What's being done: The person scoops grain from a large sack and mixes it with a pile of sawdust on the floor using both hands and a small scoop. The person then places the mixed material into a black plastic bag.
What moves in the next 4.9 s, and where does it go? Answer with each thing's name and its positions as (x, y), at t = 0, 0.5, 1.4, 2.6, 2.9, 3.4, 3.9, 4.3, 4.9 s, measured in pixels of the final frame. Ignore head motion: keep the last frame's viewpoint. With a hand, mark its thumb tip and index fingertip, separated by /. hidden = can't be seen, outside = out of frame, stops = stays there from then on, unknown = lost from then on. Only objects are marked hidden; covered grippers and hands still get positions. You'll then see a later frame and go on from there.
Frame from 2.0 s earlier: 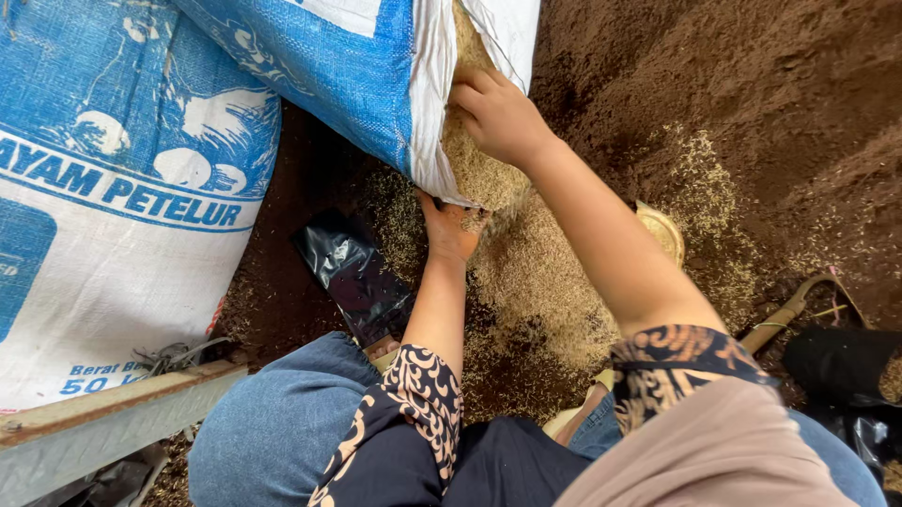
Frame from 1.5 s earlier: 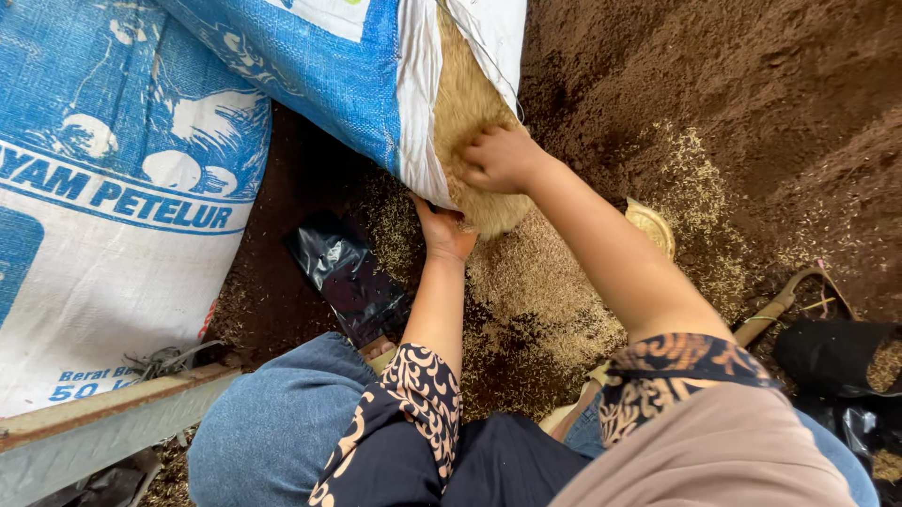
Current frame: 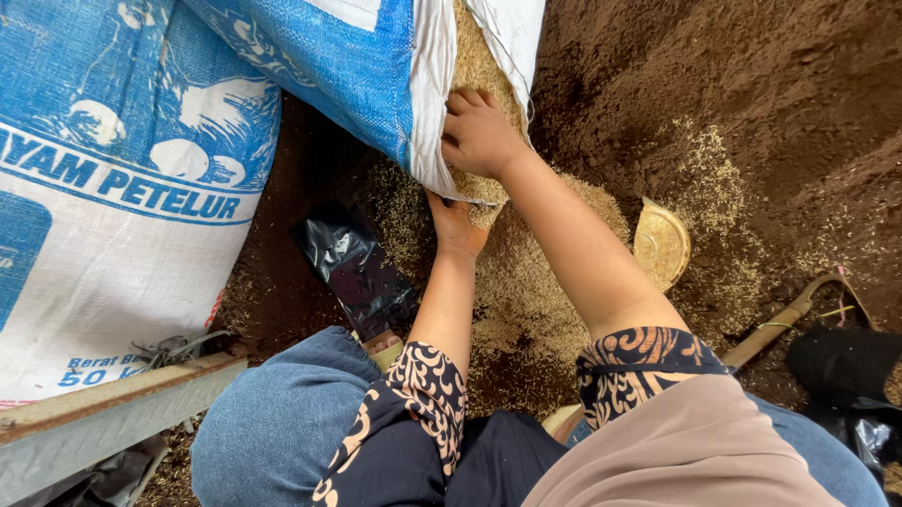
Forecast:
yellow plastic scoop: (661, 246) (661, 246) (661, 246) (661, 246) (661, 246) (661, 246) (713, 234) (705, 254) (705, 254)
left hand: (419, 183)/(449, 170) (422, 184)/(457, 168) (426, 183)/(461, 165) (425, 188)/(462, 173) (425, 185)/(455, 168) (485, 189)/(504, 195) (577, 237)/(568, 220) (468, 206)/(438, 201) (539, 199)/(540, 188)
right hand: (440, 140)/(435, 124) (528, 215)/(526, 203) (525, 189)/(518, 173) (493, 171)/(486, 149) (444, 166)/(437, 149) (566, 214)/(558, 210) (687, 262)/(699, 236) (648, 241)/(661, 241) (625, 191)/(597, 191)

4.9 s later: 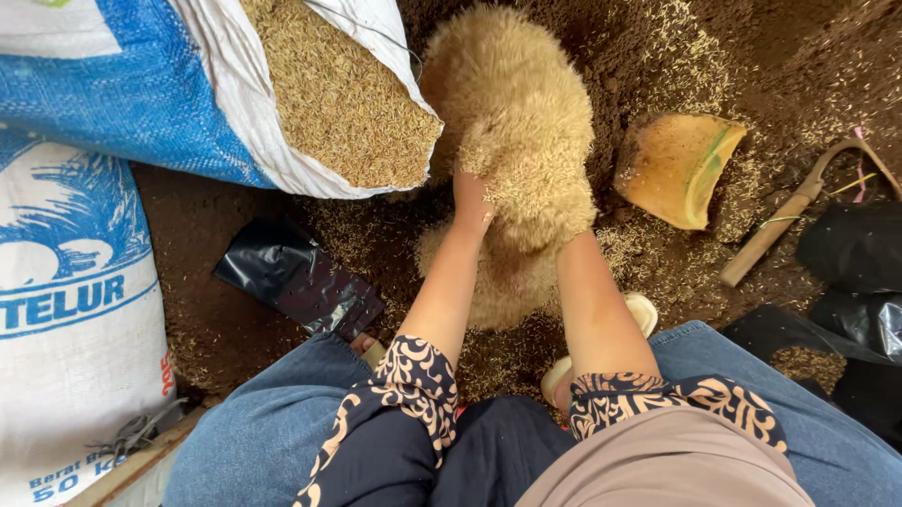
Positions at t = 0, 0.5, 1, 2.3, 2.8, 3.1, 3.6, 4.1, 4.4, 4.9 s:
left hand: (477, 160)/(477, 144) (431, 172)/(387, 175) (498, 157)/(443, 143) (460, 211)/(433, 195) (453, 184)/(450, 186) (475, 167)/(476, 168) (504, 178)/(509, 174) (444, 206)/(426, 197) (407, 247)/(380, 250) (443, 209)/(429, 215)
right hand: (562, 129)/(537, 133) (606, 115)/(631, 111) (573, 133)/(576, 146) (500, 221)/(518, 173) (500, 221)/(499, 209) (484, 186)/(482, 162) (524, 155)/(507, 166) (512, 245)/(513, 227) (587, 247)/(599, 253) (563, 222)/(560, 233)

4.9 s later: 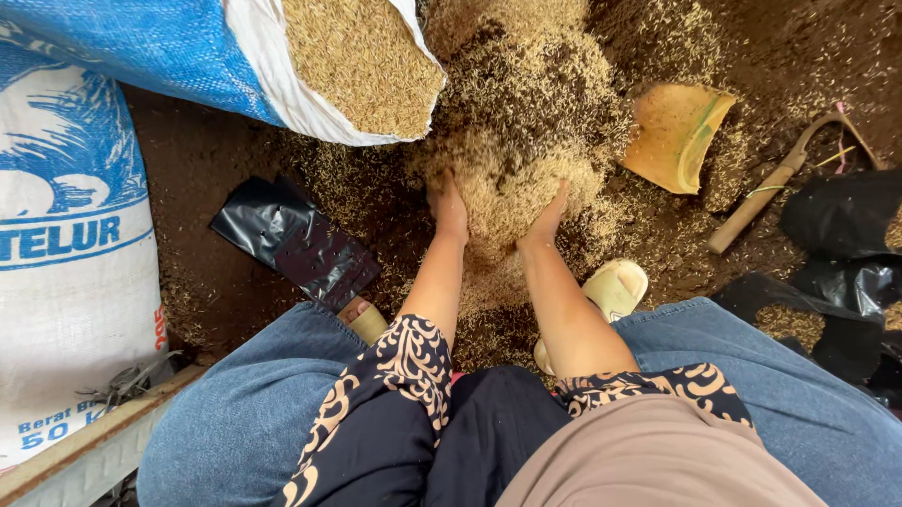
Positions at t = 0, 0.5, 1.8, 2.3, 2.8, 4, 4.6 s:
flat folded black plastic bags: (295, 241) (295, 241) (295, 241) (295, 241) (262, 239) (256, 247) (256, 247)
left hand: (446, 167)/(430, 176) (415, 133)/(416, 138) (411, 237)/(406, 243) (433, 172)/(437, 168) (344, 262)/(325, 234) (406, 142)/(387, 138) (447, 133)/(431, 154)
right hand: (566, 182)/(561, 197) (587, 112)/(589, 120) (501, 295)/(497, 308) (519, 158)/(515, 160) (410, 234)/(408, 212) (590, 121)/(610, 128) (562, 119)/(559, 126)

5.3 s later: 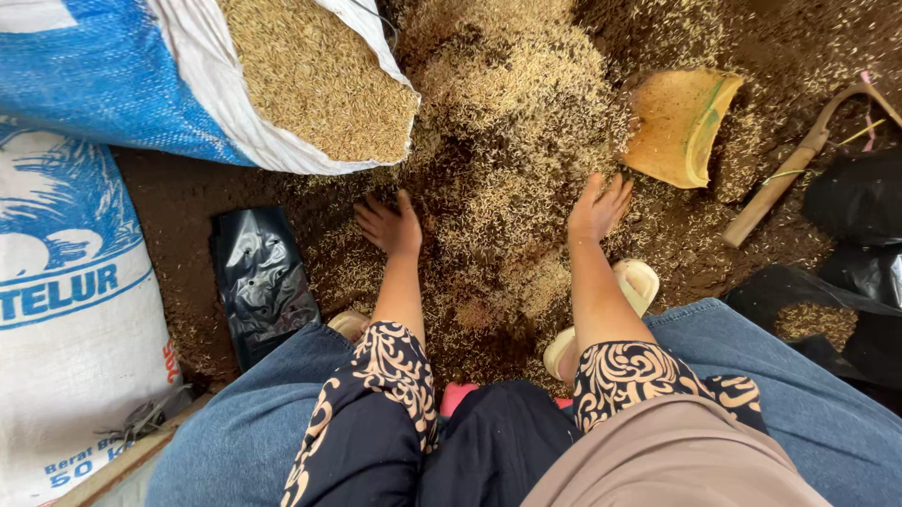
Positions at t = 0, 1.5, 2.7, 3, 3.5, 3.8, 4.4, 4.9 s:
left hand: (405, 187)/(368, 190) (474, 176)/(440, 147) (433, 250)/(421, 251) (446, 212)/(418, 195) (428, 200)/(417, 185) (419, 222)/(408, 219) (391, 175)/(353, 177) (434, 139)/(420, 135)
right hand: (598, 172)/(623, 172) (488, 159)/(513, 157) (469, 192)/(465, 190) (467, 147)/(480, 145) (471, 291)/(466, 275) (516, 299)/(515, 298) (599, 119)/(595, 130) (576, 100)/(590, 124)

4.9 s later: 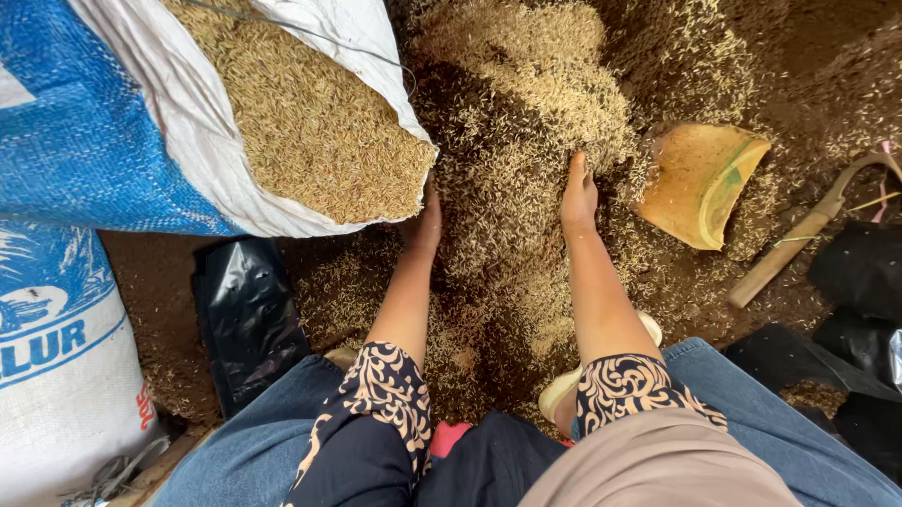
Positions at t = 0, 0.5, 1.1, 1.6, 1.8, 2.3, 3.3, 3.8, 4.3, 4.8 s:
left hand: (428, 180)/(413, 170) (457, 169)/(454, 194) (422, 185)/(407, 182) (415, 163)/(395, 154) (430, 162)/(408, 149) (487, 161)/(484, 142) (458, 114)/(463, 133) (485, 107)/(450, 106) (452, 109)/(478, 116) (409, 91)/(381, 88)
right hand: (581, 150)/(592, 167) (561, 148)/(557, 144) (590, 97)/(582, 96) (598, 102)/(597, 118) (583, 117)/(576, 125) (536, 148)/(542, 129) (562, 45)/(567, 60) (535, 121)/(536, 140) (529, 104)/(524, 94) (494, 68)/(489, 60)

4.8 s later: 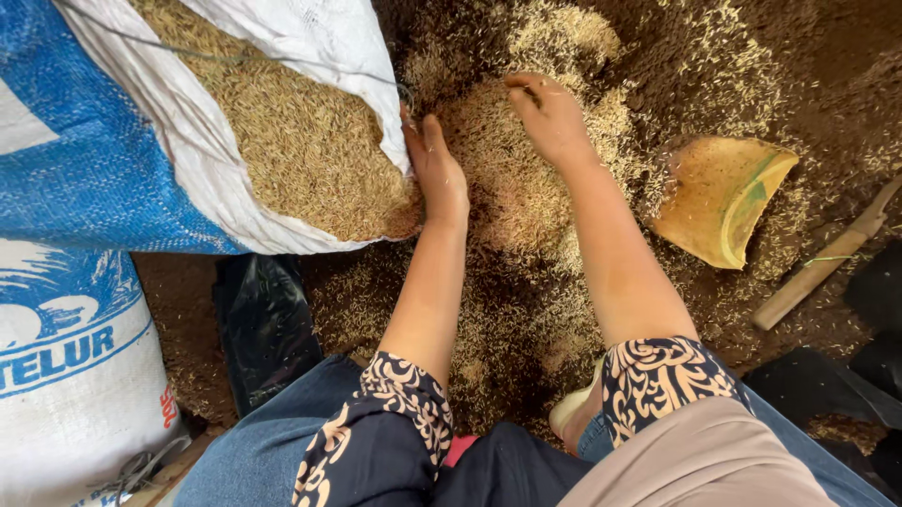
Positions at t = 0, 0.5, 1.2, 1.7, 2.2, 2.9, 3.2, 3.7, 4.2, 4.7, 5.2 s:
left hand: (426, 114)/(399, 106) (407, 140)/(373, 142) (419, 97)/(400, 124) (475, 84)/(459, 99) (508, 153)/(481, 128) (530, 208)/(508, 196) (524, 221)/(513, 206) (505, 239)/(501, 218) (511, 265)/(555, 232) (458, 234)/(463, 199) (454, 249)/(408, 225)
right hand: (513, 87)/(507, 77) (456, 138)/(450, 124) (556, 43)/(586, 23) (548, 57)/(541, 67) (541, 171)/(583, 128) (552, 204)/(542, 198) (544, 216)/(539, 221) (583, 208)/(591, 188) (572, 227)/(604, 208) (521, 235)/(527, 197) (538, 225)/(565, 188)

